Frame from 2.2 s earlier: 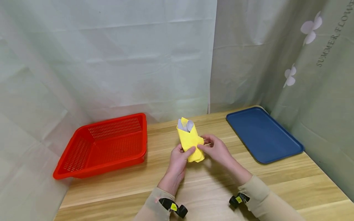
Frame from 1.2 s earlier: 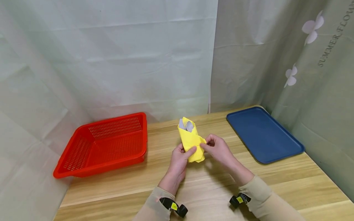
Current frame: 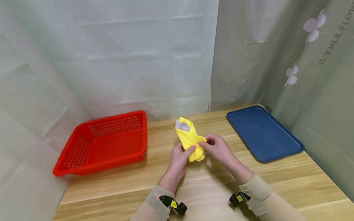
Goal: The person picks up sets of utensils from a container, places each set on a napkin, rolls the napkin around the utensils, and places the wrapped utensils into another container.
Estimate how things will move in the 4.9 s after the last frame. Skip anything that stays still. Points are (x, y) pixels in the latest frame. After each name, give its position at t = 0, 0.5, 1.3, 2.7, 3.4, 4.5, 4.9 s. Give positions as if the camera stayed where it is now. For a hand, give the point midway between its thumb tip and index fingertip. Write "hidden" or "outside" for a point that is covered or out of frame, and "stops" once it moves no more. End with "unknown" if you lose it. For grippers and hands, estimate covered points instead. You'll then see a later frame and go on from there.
yellow napkin-wrapped utensil bundle: (190, 140) (190, 139) (187, 139) (188, 139) (188, 138) (176, 135) (170, 134)
left hand: (188, 144) (188, 143) (186, 142) (188, 143) (187, 142) (176, 140) (169, 140)

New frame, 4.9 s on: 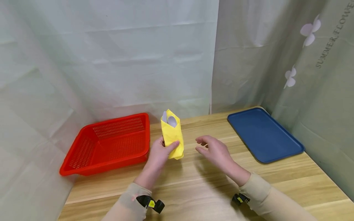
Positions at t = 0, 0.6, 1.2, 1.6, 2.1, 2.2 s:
yellow napkin-wrapped utensil bundle: (172, 134) (158, 133) (140, 130) (133, 129) (128, 129) (128, 129)
left hand: (172, 140) (156, 139) (138, 136) (131, 134) (125, 133) (125, 133)
right hand: (190, 145) (178, 146) (165, 150) (156, 152) (148, 154) (148, 154)

